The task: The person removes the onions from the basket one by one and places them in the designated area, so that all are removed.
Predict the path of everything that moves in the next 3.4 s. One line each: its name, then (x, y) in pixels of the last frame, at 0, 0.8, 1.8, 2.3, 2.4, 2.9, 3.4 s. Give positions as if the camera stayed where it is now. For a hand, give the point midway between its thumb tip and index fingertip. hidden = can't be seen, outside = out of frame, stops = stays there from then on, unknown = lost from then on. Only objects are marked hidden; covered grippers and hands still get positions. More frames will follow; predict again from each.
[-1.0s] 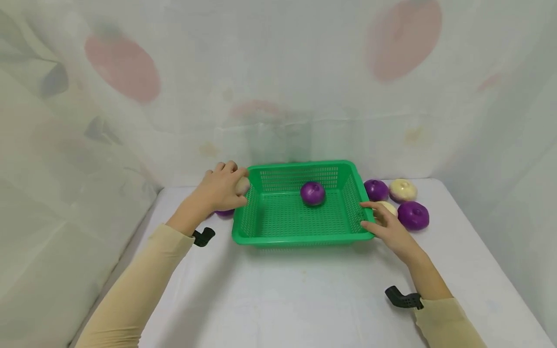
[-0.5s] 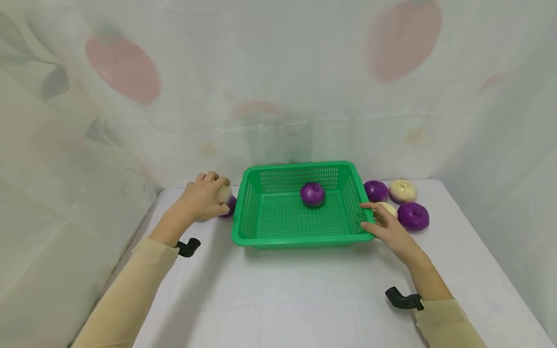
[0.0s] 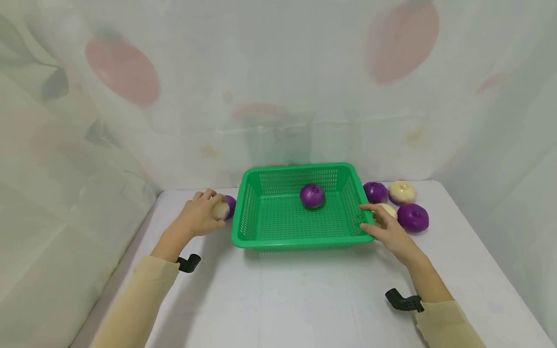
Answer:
white onion: (219, 209) (223, 228) (220, 229) (220, 229) (220, 229) (220, 229) hidden
left hand: (216, 211) (224, 230) (218, 206) (228, 189) (231, 187) (252, 180) (277, 176)

